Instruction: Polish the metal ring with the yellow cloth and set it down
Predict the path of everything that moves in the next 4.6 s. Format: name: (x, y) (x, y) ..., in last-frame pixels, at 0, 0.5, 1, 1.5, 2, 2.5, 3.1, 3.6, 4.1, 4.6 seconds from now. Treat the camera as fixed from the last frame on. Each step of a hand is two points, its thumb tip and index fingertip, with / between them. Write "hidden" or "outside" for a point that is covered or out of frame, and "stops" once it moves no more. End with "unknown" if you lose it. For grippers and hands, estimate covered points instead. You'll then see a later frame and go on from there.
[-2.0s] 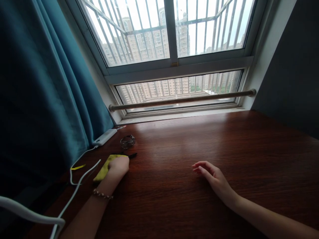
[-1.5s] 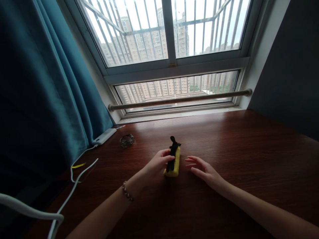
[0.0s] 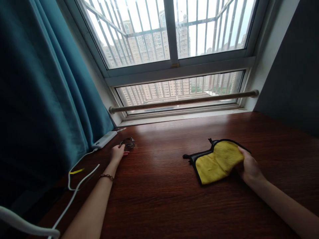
yellow cloth with black trim: (218, 163) (220, 160) (206, 168) (204, 167) (205, 169) stops
shiny metal ring (ashtray-like): (128, 144) (163, 140) (188, 152) (190, 152) (192, 155) (190, 156) (187, 158) (192, 155) stops
left hand: (127, 143)/(127, 145) (159, 141)/(159, 139) (189, 156)/(183, 150) (194, 166)/(185, 146) (194, 167)/(189, 148) (196, 172)/(187, 143) (191, 161)/(191, 155) (197, 172)/(186, 143) (196, 171)/(190, 148) (193, 161)/(192, 153)
right hand: (236, 149)/(234, 148) (238, 147)/(231, 145) (192, 152)/(192, 150) (192, 151)/(194, 159) (192, 153)/(193, 158) (192, 151)/(196, 162) (190, 157)/(192, 159) (192, 151)/(194, 157) (193, 155)/(196, 156) (192, 155)/(195, 156)

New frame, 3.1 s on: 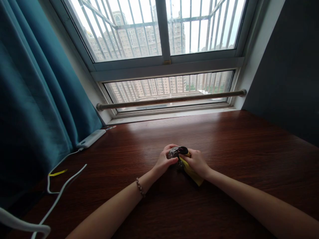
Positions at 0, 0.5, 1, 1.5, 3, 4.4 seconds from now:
left hand: (179, 159)/(181, 153) (186, 169)/(176, 141) (184, 169)/(180, 146) (182, 159)/(181, 150) (175, 154)/(181, 150) (182, 165)/(179, 144)

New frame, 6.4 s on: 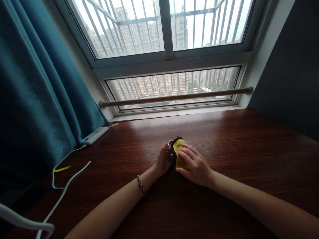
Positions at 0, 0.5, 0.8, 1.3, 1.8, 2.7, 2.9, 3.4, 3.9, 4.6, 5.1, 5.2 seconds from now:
yellow cloth with black trim: (180, 152) (182, 151) (184, 159) (182, 153) (182, 154) (184, 154) (185, 153) (183, 152) (183, 152) (188, 165) (191, 161) (184, 161)
left hand: (169, 142)/(180, 146) (174, 147)/(180, 149) (173, 146)/(182, 149) (174, 146)/(182, 148) (174, 146)/(182, 148) (175, 146)/(183, 149) (174, 147)/(184, 149) (176, 147)/(181, 151) (175, 146)/(182, 150) (176, 150)/(179, 150) (182, 155)/(172, 138) (183, 158)/(173, 139)
right hand: (177, 170)/(178, 153) (177, 162)/(182, 165) (181, 155)/(183, 164) (177, 165)/(181, 164) (178, 165)/(179, 162) (176, 167)/(174, 158) (179, 161)/(179, 163) (179, 165)/(183, 166) (177, 170)/(177, 157) (183, 151)/(180, 155) (194, 141)/(186, 141) (184, 155)/(177, 146)

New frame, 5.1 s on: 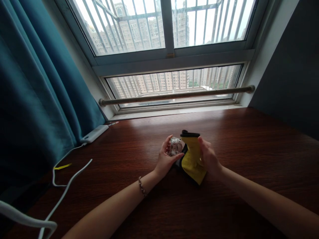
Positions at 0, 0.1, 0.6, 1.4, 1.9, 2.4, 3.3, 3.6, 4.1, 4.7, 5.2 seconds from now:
yellow cloth with black trim: (192, 159) (186, 159) (195, 167) (185, 154) (193, 164) (193, 165) (194, 169) (193, 168) (183, 154) (195, 168) (198, 172)
shiny metal ring (ashtray-like): (175, 147) (174, 150) (184, 159) (178, 154) (179, 153) (180, 152) (182, 157) (180, 157) (177, 156) (182, 159) (184, 160)
left hand: (183, 154)/(172, 137) (184, 156)/(174, 137) (190, 173)/(182, 144) (190, 167)/(184, 143) unknown
right hand: (195, 140)/(187, 139) (185, 154)/(178, 144) (188, 143)/(182, 145) (186, 163)/(178, 152) (188, 146)/(182, 145) (188, 148)/(183, 144) (188, 147)/(183, 148) (187, 153)/(182, 145) (184, 161)/(178, 152) (187, 145)/(182, 147) (186, 144)/(180, 148)

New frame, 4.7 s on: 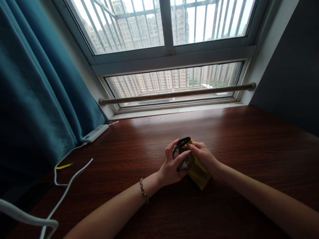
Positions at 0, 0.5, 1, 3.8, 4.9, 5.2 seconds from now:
yellow cloth with black trim: (195, 167) (198, 171) (195, 167) (183, 157) (199, 156) (199, 157)
shiny metal ring (ashtray-like): (182, 158) (184, 159) (173, 148) hidden (168, 149) (168, 152)
left hand: (185, 168)/(190, 153) (192, 175)/(189, 151) (184, 158)/(171, 139) unknown
right hand: (187, 144)/(182, 146) (186, 143)/(180, 147) (189, 143)/(185, 148) (179, 176)/(168, 164) (210, 130)/(209, 130) (204, 133)/(208, 129)

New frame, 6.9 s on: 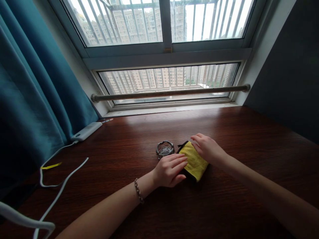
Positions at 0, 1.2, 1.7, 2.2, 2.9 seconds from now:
yellow cloth with black trim: (193, 161) (226, 167) outside outside outside
shiny metal ring (ashtray-like): (165, 150) (165, 150) (165, 150) (165, 150) (176, 148)
left hand: (186, 181)/(191, 165) (193, 219)/(197, 193) (196, 207)/(194, 193) (164, 143)/(157, 134) (169, 143)/(170, 138)
right hand: (191, 145)/(189, 144) (226, 147)/(230, 150) outside (288, 153)/(291, 140) (181, 156)/(182, 154)

